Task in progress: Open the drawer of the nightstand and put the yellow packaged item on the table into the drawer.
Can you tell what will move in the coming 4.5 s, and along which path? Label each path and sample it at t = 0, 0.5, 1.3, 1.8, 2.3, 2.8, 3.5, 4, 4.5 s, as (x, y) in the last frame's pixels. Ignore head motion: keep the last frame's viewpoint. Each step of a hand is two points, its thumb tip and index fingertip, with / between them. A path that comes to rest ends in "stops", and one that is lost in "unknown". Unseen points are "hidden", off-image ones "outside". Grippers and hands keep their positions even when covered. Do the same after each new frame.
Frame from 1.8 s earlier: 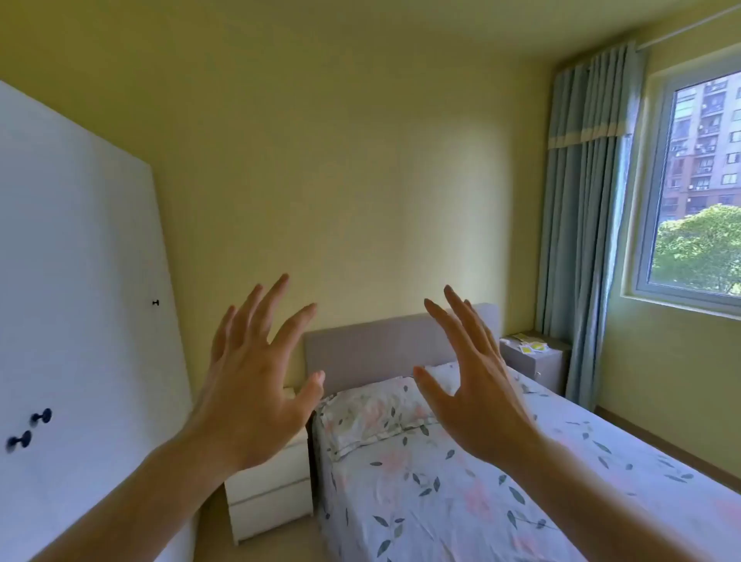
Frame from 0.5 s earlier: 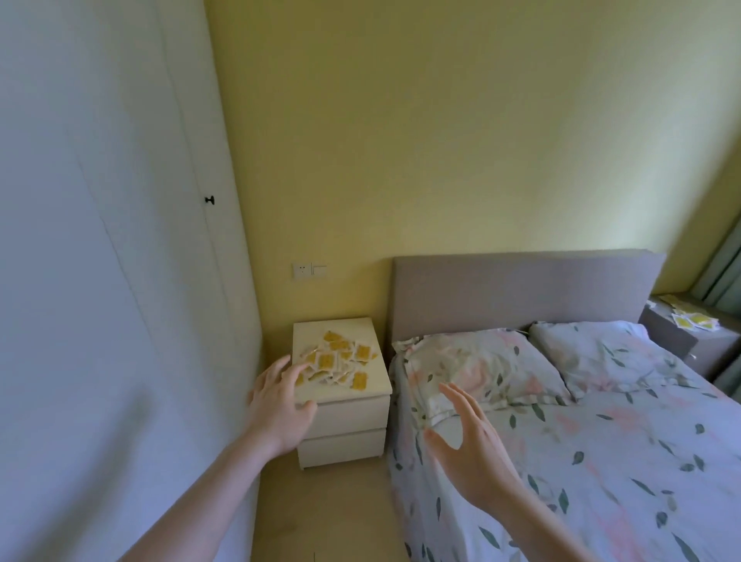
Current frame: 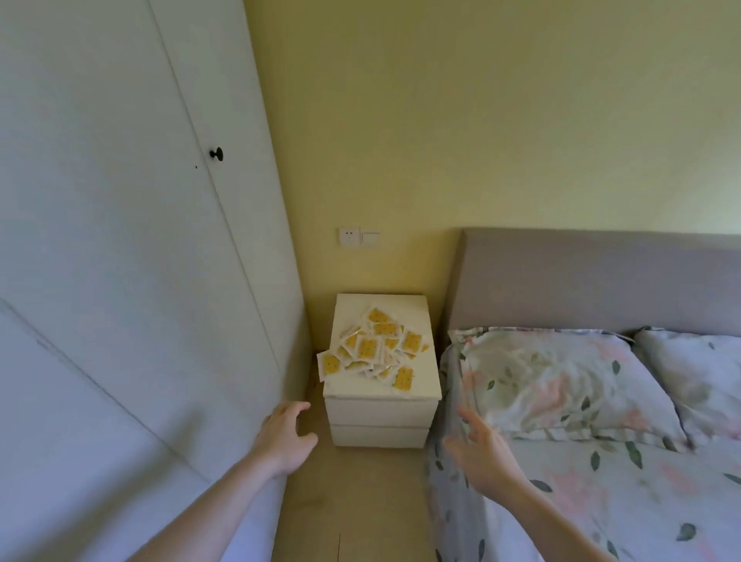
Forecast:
white nightstand drawer: (381, 413) (381, 413) (382, 414) (381, 423) (382, 464) (381, 484) (386, 476) stops
left hand: (312, 435)/(306, 403) (315, 383)/(310, 370) (337, 402)/(329, 392) (335, 416)/(329, 403) (328, 462)/(320, 456) (326, 482)/(322, 478) (360, 355)/(350, 333) (375, 346)/(351, 327) (368, 345)/(347, 338)
right hand: (442, 434)/(454, 402) (408, 377)/(419, 365) (421, 406)/(430, 397) (424, 418)/(436, 409) (424, 466)/(441, 467) (431, 490)/(441, 489) (387, 354)/(405, 336) (389, 338)/(413, 324) (393, 345)/(417, 336)

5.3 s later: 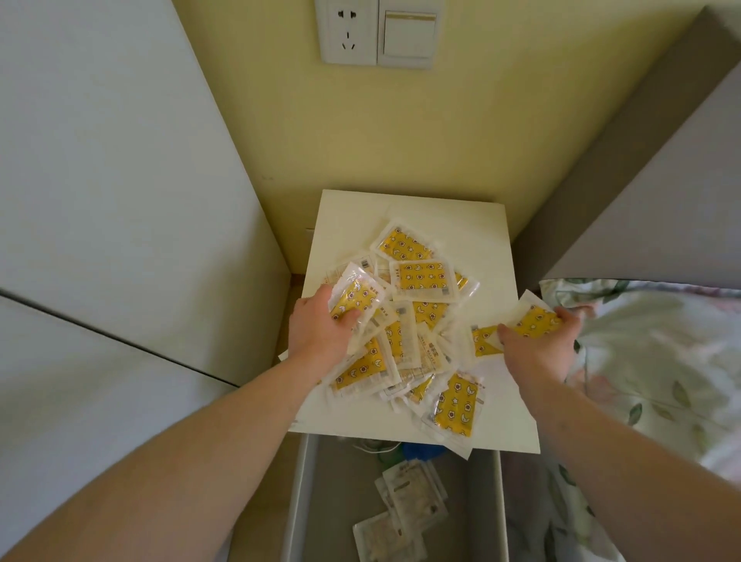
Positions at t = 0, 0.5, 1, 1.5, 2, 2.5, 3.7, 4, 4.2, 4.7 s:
white nightstand drawer: (397, 521) (397, 521) (397, 521) (397, 521) (411, 544) (423, 496) (386, 451) (386, 451) (386, 451) (403, 537)
yellow packet: (351, 301) (350, 434) (335, 558) (320, 543) stops
pair of yellow packets: (519, 329) (476, 456) (403, 535) (352, 485) stops
yellow packet: (293, 353) (293, 353) (293, 353) (293, 353) (293, 353) (293, 353) (293, 353) (247, 525) outside outside
left hand: (357, 304)/(338, 292) (340, 433)/(349, 434) (323, 552)/(326, 537) outside/(260, 555) outside (259, 534)/(275, 514) (296, 467)/(300, 434) (263, 518)/(268, 487) outside/(234, 546) outside/(321, 549)
right hand: (505, 323)/(555, 308) (464, 460)/(515, 411) (394, 555)/(418, 501) outside/(413, 506) outside outside/(353, 557) (316, 538)/(312, 503) outside/(304, 535) outside outside

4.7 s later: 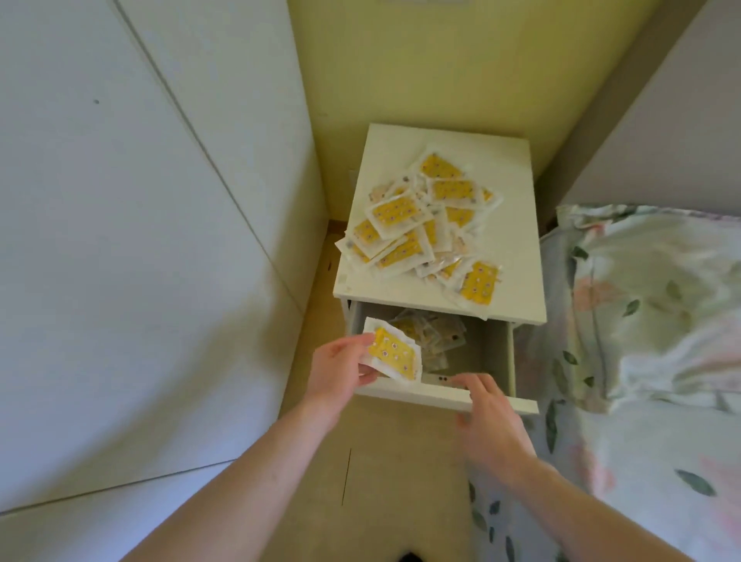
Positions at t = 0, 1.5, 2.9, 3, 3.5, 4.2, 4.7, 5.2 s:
white nightstand drawer: (434, 369) (421, 421) stops
yellow packet: (391, 351) (417, 396) (417, 396) (417, 396) (417, 396) hidden hidden hidden
pair of yellow packets: (396, 212) (399, 215) (397, 227) (395, 223) (377, 289) (382, 378) (408, 399) (399, 403)
yellow packet: (433, 232) (433, 232) (447, 230) (461, 227) (482, 303) (446, 388) (471, 397) (471, 397)
left hand: (367, 346)/(379, 341) (405, 211)/(387, 192) (395, 215)/(392, 217) (394, 211)/(392, 214) (379, 268)/(382, 272) (383, 359)/(380, 363) (415, 381)/(408, 373) (406, 384)/(407, 375)
right hand: (461, 418)/(453, 379) (470, 233)/(499, 228) (453, 235)/(458, 230) (467, 235)/(470, 229) (495, 313)/(495, 312) (458, 381)/(467, 384) (512, 392)/(511, 381) (497, 401)/(498, 387)

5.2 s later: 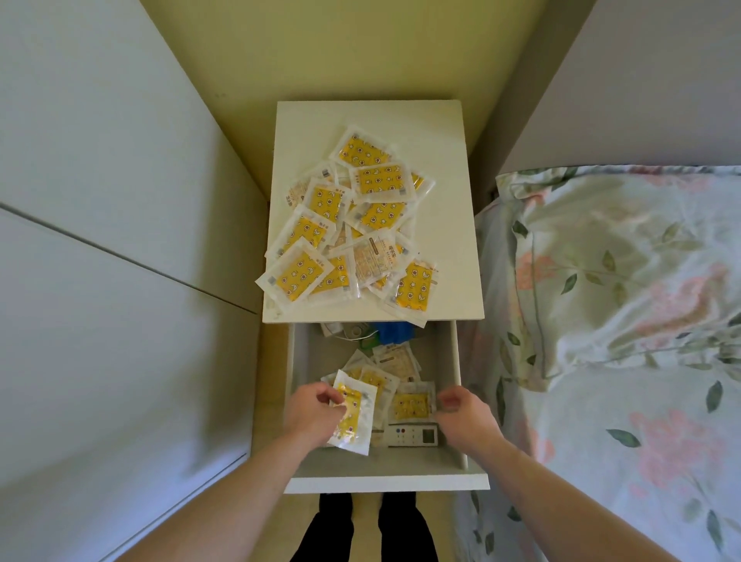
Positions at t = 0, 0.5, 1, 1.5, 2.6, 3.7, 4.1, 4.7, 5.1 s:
pair of yellow packets: (351, 411) (384, 388) (384, 388) (384, 388) (384, 388) hidden hidden hidden hidden
yellow packet: (296, 276) (296, 276) (305, 274) (313, 280) (329, 382) (363, 408) stops
yellow packet: (415, 286) (415, 286) (415, 282) (417, 282) (431, 396) (399, 410) stops
pair of yellow packets: (307, 235) (307, 235) (307, 235) (307, 235) (307, 235) (307, 235) (311, 246) (326, 254) (323, 257)
yellow packet with white printed back: (375, 256) (375, 256) (375, 256) (375, 256) (375, 256) (375, 256) (380, 257) (376, 258) (386, 270)
left hand: (346, 408)/(346, 399) (350, 407)/(352, 390) (311, 280)/(283, 247) (324, 289)/(289, 254) (323, 395)/(325, 382) (299, 305)/(292, 288) (330, 263)/(285, 221) (333, 276)/(292, 243) (329, 262)/(298, 256)
right hand: (434, 411)/(438, 393) (447, 401)/(445, 385) (402, 278)/(426, 254) (390, 286)/(434, 257) (434, 387)/(430, 381) (410, 333)/(415, 304) (364, 259)/(400, 230) (350, 259)/(384, 245) (365, 267)/(385, 259)

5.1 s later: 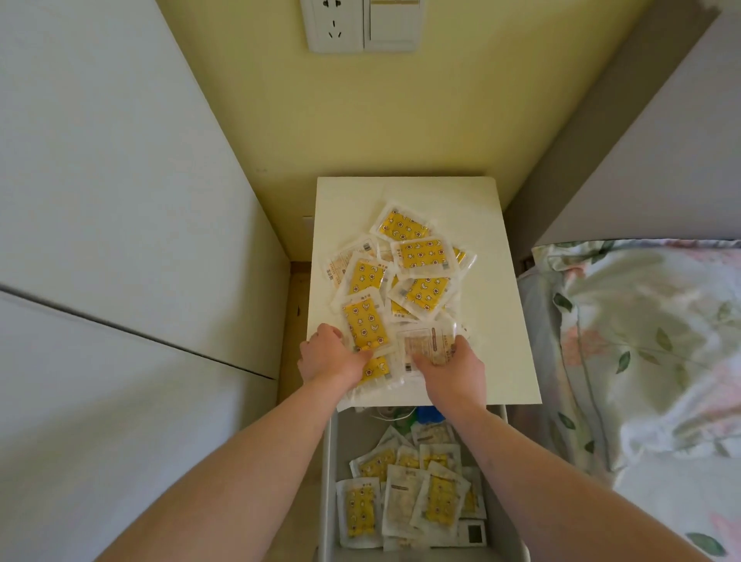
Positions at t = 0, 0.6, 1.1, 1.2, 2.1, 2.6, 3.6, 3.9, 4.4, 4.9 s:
pair of yellow packets: (367, 336) (355, 359) (349, 393) (345, 411) (389, 479) (393, 472) (425, 495) stops
yellow packet with white printed back: (426, 344) (457, 372) (480, 406) (484, 422) (434, 461) stops
left hand: (377, 344)/(343, 336) (360, 368)/(333, 352) (349, 411)/(319, 388) (345, 440)/(316, 419) (408, 535)/(384, 518) (400, 530)/(391, 515) (368, 371)/(367, 348) (371, 311)/(358, 286) (375, 285)/(343, 251) (368, 279)/(343, 259)
right hand: (418, 352)/(437, 341) (457, 386)/(477, 377) (489, 437)/(509, 416) (500, 461)/(513, 442) outside outside/(518, 551) (482, 388)/(494, 364) (444, 313)/(472, 299) (418, 260)/(459, 255) (438, 266)/(448, 270)

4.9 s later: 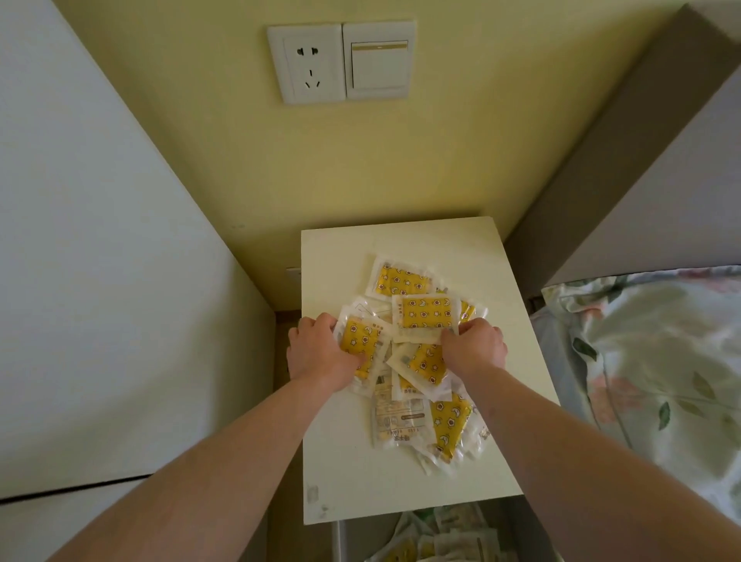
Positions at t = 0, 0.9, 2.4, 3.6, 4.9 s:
yellow packets: (360, 344) (346, 445) outside outside outside
yellow packet: (425, 313) (507, 441) (442, 516) stops
left hand: (370, 351)/(338, 327) (373, 485)/(371, 468) outside outside (431, 372)/(394, 349)
right hand: (449, 326)/(459, 329) (579, 505)/(569, 497) outside outside (479, 420)/(499, 390)

